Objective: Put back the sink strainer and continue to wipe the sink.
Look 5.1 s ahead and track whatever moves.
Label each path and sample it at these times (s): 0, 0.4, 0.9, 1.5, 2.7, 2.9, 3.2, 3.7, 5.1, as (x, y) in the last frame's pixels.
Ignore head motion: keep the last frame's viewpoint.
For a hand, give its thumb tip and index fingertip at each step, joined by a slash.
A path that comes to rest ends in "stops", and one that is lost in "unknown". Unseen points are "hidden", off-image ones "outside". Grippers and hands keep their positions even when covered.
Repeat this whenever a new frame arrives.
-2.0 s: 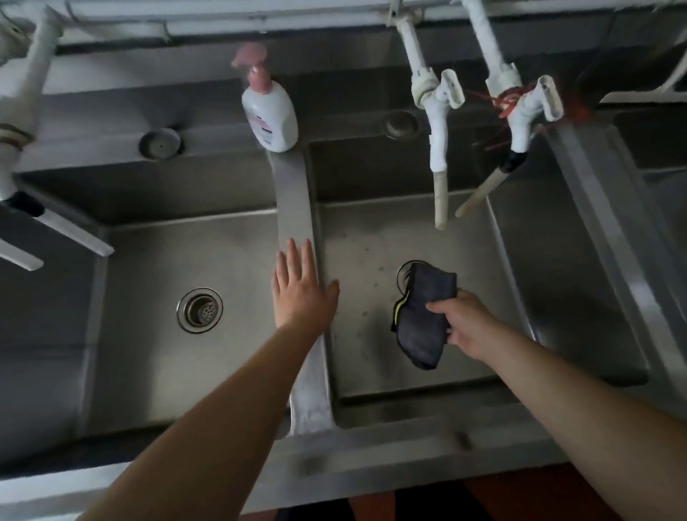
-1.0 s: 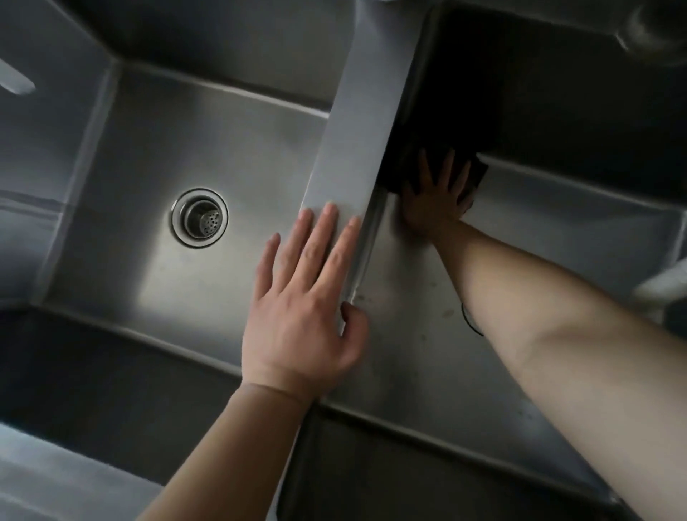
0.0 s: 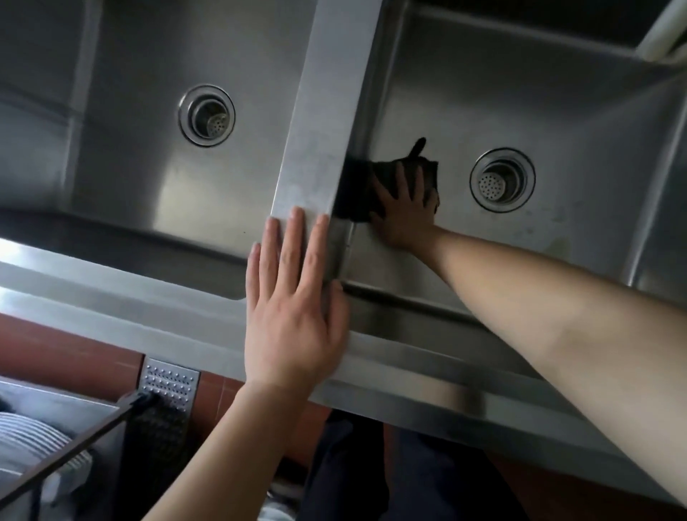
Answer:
dark gray and yellow cleaning cloth: (399, 187) (388, 249) (518, 210) (521, 302) (601, 263) (605, 170) (592, 185) (601, 263) (572, 117)
left hand: (331, 284)/(314, 218) (330, 286)/(312, 216) (332, 287)/(314, 217) (362, 288)/(336, 220) (568, 298)/(602, 293) (577, 218)/(612, 194) (575, 242)/(603, 217) (578, 295)/(606, 284) (572, 160)/(581, 122)
right hand: (370, 217)/(373, 181) (390, 288)/(366, 263) (487, 224)/(506, 196) (522, 312)/(518, 295) outside outside outside outside (571, 271)/(582, 236)

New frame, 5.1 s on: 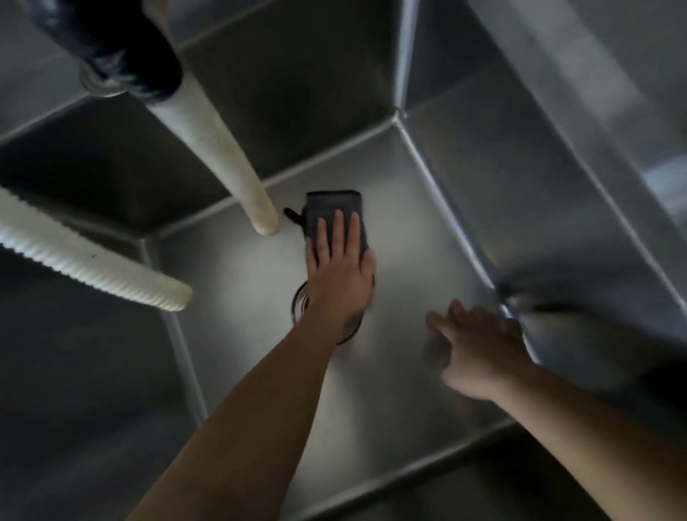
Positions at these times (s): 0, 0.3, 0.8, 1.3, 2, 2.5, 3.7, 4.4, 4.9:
dark gray and yellow cleaning cloth: (335, 223) (403, 237) (377, 160) (378, 171) (443, 186) (533, 316) (619, 264) outside outside
left hand: (365, 252)/(347, 219) (418, 286)/(417, 246) (414, 191)/(389, 150) (410, 183)/(381, 157) (440, 191)/(444, 170) (513, 332)/(513, 320) (610, 301)/(605, 229) outside outside
right hand: (441, 363)/(428, 311) (470, 279)/(454, 228) (593, 236)/(592, 123) (587, 249)/(578, 135) (596, 232)/(583, 132) (571, 224)/(583, 139) outside outside outside

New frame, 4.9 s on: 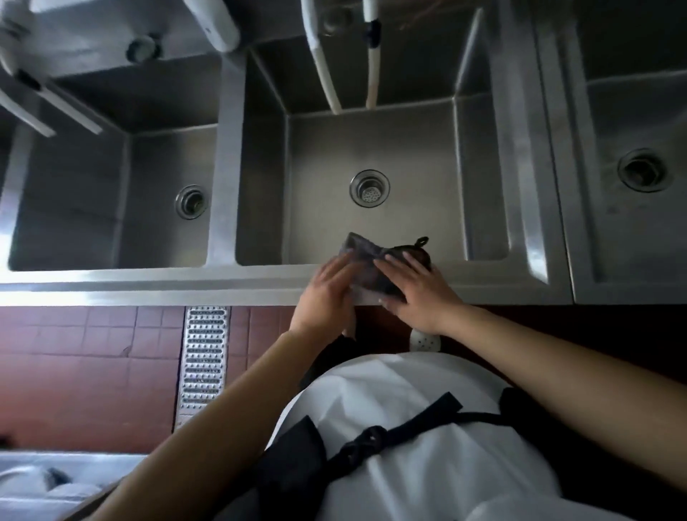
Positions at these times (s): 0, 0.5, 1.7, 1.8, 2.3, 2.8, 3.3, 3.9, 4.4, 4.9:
dark gray and yellow cleaning cloth: (381, 266) (267, 267) (314, 276) (305, 279) (297, 273) (298, 273) (303, 256) (509, 271) (676, 266) outside
left hand: (339, 287)/(353, 259) (205, 286)/(197, 261) (243, 267)/(229, 234) (242, 268)/(229, 234) (245, 269)/(230, 234) (245, 271)/(230, 235) (243, 267)/(231, 235) (385, 312)/(396, 273) (452, 322)/(444, 273) (676, 281)/outside
right hand: (379, 296)/(376, 257) (242, 281)/(260, 266) (293, 264)/(304, 271) (286, 265)/(293, 267) (280, 272)/(283, 269) (281, 263)/(288, 266) (304, 256)/(317, 265) (513, 306)/(497, 279) (676, 293)/(655, 268) outside

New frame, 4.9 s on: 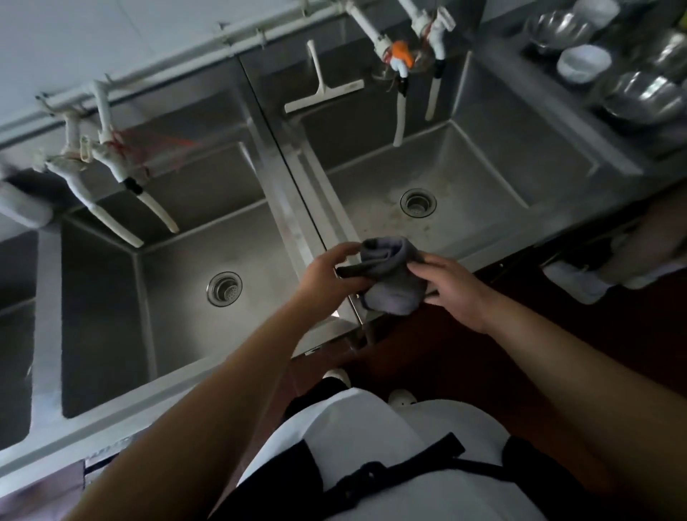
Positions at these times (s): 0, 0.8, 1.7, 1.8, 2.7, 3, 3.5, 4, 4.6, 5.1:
dark gray and yellow cleaning cloth: (386, 275) (308, 226) (336, 279) (340, 260) (358, 293) (357, 294) (370, 269) (432, 188) (440, 173) (418, 178)
left hand: (369, 284)/(363, 249) (259, 219)/(258, 194) (288, 264)/(290, 256) (291, 242)/(292, 229) (313, 267)/(316, 255) (342, 331)/(342, 290) (338, 284)/(350, 253) (401, 188)/(394, 184) (423, 193)/(403, 180) (425, 196)/(408, 165)
right hand: (405, 267)/(391, 261) (353, 219)/(359, 208) (391, 270)/(402, 272) (400, 246)/(402, 241) (403, 277)/(405, 266) (371, 330)/(377, 286) (396, 263)/(388, 254) (457, 178)/(448, 174) (440, 160)/(438, 151) (434, 187)/(414, 167)

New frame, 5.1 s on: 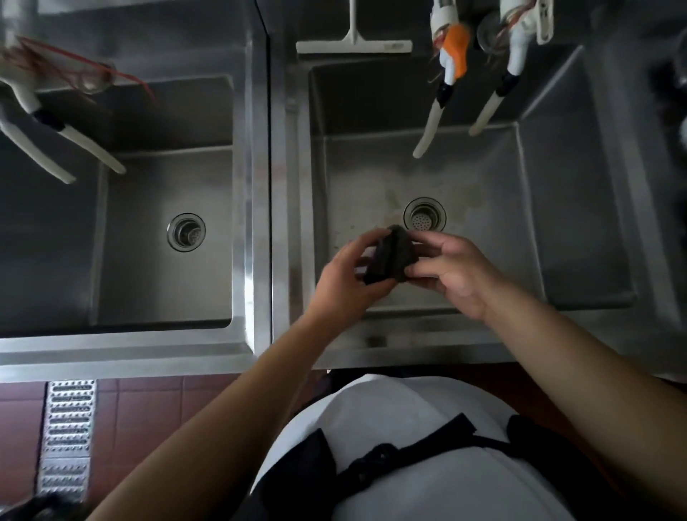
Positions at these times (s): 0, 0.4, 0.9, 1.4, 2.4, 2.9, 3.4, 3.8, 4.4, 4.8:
dark gray and yellow cleaning cloth: (391, 256) (328, 274) (275, 256) (294, 271) (370, 260) (403, 245) (438, 151) (380, 215) (356, 149) (353, 193)
left hand: (387, 282)/(384, 235) (290, 288)/(296, 247) (229, 257)/(231, 237) (293, 316)/(297, 297) (341, 256)/(352, 229) (323, 178)/(300, 142) (318, 171)/(289, 140) stops
right hand: (405, 273)/(393, 238) (373, 252)/(353, 243) (295, 201)/(269, 206) (349, 266)/(332, 265) (398, 277)/(395, 259) (402, 234)/(400, 226) (433, 157)/(435, 150) (365, 235)/(368, 214) (334, 162)/(338, 142) (342, 216)/(334, 195)

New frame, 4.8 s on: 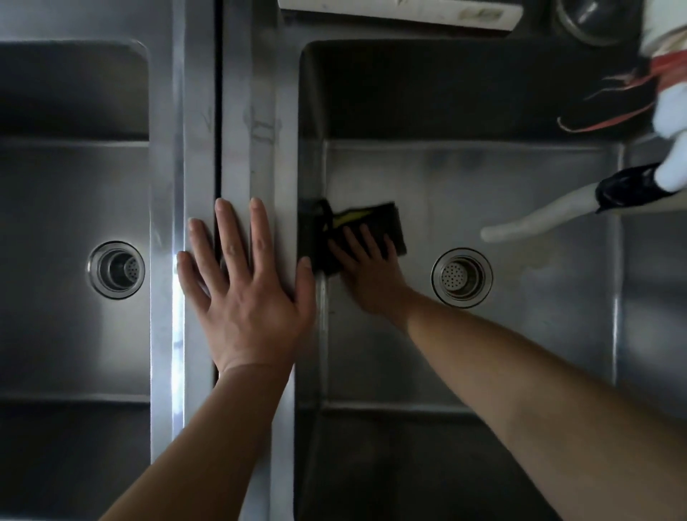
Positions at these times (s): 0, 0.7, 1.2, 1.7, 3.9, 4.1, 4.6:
dark gray and yellow cleaning cloth: (363, 236) (376, 166) (359, 318) (423, 369) (572, 359) (583, 330) (560, 197)
left hand: (303, 261)/(247, 204) (301, 262)/(249, 206) (303, 264)/(252, 204) (307, 285)/(277, 229) (406, 353)/(391, 314) (406, 342)/(391, 303) (400, 321)/(390, 283)
right hand: (343, 270)/(333, 237) (350, 196)/(340, 157) (360, 363)/(332, 338) (459, 408)/(433, 406) (550, 338)/(559, 370) (546, 321)/(598, 338) (536, 235)/(558, 187)

